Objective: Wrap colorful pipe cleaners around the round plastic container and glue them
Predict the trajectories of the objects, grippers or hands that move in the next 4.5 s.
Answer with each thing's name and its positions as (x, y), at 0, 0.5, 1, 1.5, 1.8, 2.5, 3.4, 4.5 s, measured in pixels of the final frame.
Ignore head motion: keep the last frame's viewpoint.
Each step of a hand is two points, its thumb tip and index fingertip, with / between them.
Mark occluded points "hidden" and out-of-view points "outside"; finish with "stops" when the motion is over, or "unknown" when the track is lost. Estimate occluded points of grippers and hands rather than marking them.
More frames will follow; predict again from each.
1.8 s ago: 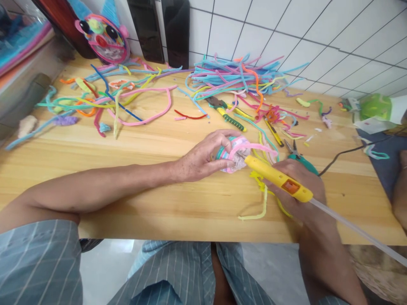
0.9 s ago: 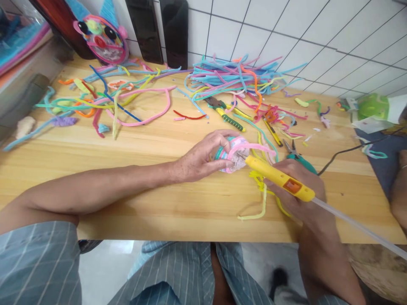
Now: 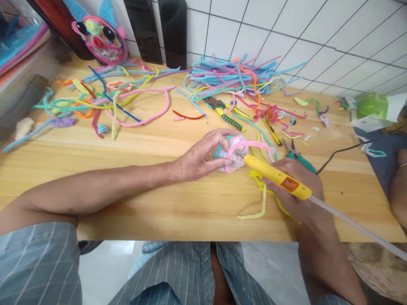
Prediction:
yellow hot glue gun: (279, 177) (371, 146) (354, 160) (346, 159) stops
pink pipe cleaner: (250, 144) (254, 146) (255, 148) (254, 148) (257, 148) (253, 147) (251, 145) (231, 144)
left hand: (234, 166)/(229, 154) (231, 163)/(236, 142) (233, 165)/(242, 143) (236, 168)/(243, 144) (235, 168)/(244, 144) (236, 158)/(241, 145) (239, 152)/(234, 146) (236, 144)/(231, 139)
right hand: (263, 178)/(266, 180) (348, 146)/(344, 157) (332, 167)/(339, 178) (235, 151)/(239, 145) (239, 149)/(244, 149) (234, 148)/(240, 147) (237, 144)/(243, 141) (225, 166)/(231, 145)

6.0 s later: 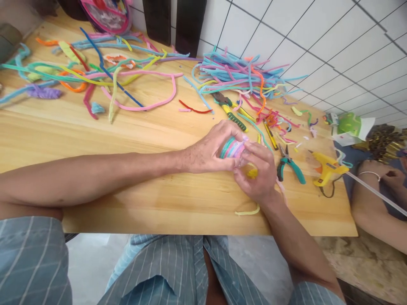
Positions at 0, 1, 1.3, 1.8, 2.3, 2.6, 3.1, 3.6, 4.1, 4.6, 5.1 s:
left hand: (242, 163)/(242, 144) (238, 156)/(244, 146) (238, 157)/(242, 147) (237, 162)/(242, 147) (238, 158)/(240, 145) (239, 159)/(243, 141) (236, 169)/(248, 144) (241, 157)/(243, 143) (240, 154)/(236, 139) (236, 152)/(232, 140) (237, 153)/(238, 137)
right hand: (232, 167)/(241, 155) (230, 164)/(238, 149) (228, 166)/(244, 148) (228, 166)/(244, 148) (226, 168)/(243, 149) (225, 167)/(241, 149) (227, 167)/(244, 148) (225, 169)/(249, 146) (223, 168)/(257, 148) (227, 170)/(254, 148) (229, 169)/(253, 144)

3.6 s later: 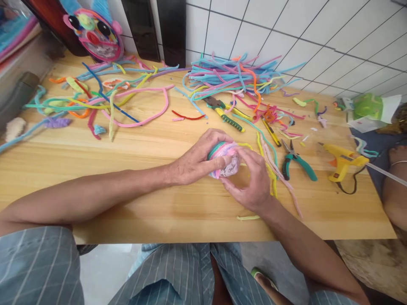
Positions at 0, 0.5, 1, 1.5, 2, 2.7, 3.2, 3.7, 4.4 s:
left hand: (232, 161)/(234, 145) (231, 157)/(227, 143) (227, 156)/(223, 143) (228, 156)/(229, 140) stops
right hand: (221, 173)/(237, 149) (219, 173)/(244, 151) (223, 175)/(241, 150) (225, 173)/(240, 147) (227, 176)/(242, 145) (234, 171)/(234, 154) (230, 171)/(231, 153) (229, 173)/(232, 154) (227, 173)/(230, 154)

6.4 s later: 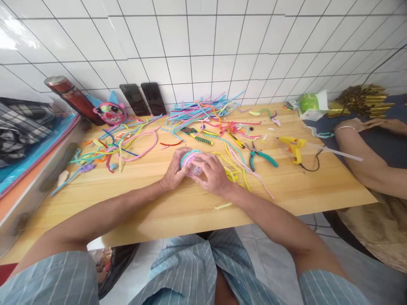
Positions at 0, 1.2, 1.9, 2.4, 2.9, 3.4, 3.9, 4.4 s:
yellow hot glue gun: (294, 146) (294, 146) (291, 143) (297, 134) (237, 156) (232, 160) (231, 167) (231, 166)
right hand: (191, 175)/(188, 163) (196, 174)/(191, 164) (285, 144)/(299, 151) (275, 139)/(283, 141) (221, 164)/(224, 163) (218, 169)/(221, 170) stops

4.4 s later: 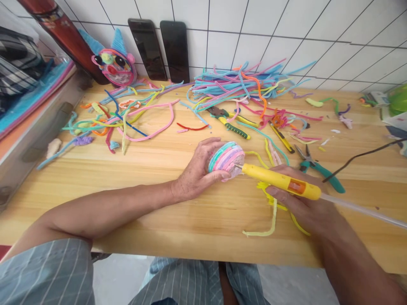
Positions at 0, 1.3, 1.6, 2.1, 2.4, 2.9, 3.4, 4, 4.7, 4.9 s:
left hand: (227, 177)/(226, 144) (225, 174)/(227, 170) (227, 176)/(227, 169) (226, 174)/(226, 171) stops

